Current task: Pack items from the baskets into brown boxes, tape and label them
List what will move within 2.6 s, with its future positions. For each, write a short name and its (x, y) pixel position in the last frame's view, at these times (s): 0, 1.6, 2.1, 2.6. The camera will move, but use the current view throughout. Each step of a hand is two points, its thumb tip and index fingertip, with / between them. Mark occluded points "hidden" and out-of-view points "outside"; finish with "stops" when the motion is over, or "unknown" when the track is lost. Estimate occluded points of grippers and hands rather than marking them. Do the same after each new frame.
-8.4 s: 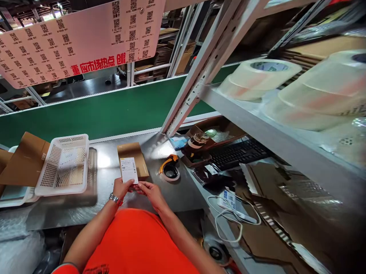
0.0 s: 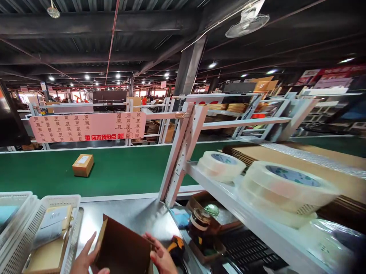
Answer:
brown cardboard box with printed logo: (123, 250) (123, 252) (126, 254) outside
orange tape dispenser: (177, 252) (177, 252) (173, 245) (169, 238)
left hand: (105, 265)/(101, 243) (112, 240)/(109, 235) (111, 239)/(109, 234) (112, 246)/(111, 236)
right hand: (155, 254)/(144, 235) (138, 256)/(143, 235) unknown

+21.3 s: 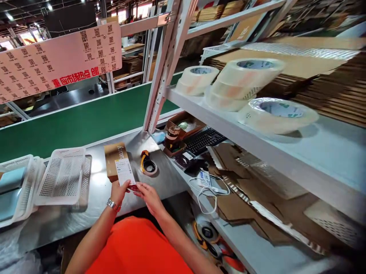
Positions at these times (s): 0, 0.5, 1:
white shipping label: (125, 172) (140, 180) (159, 192)
left hand: (132, 179)/(131, 181) (147, 187)/(144, 191) (165, 201)/(165, 200)
right hand: (136, 182)/(132, 184) (153, 193)/(148, 194) (169, 201)/(160, 201)

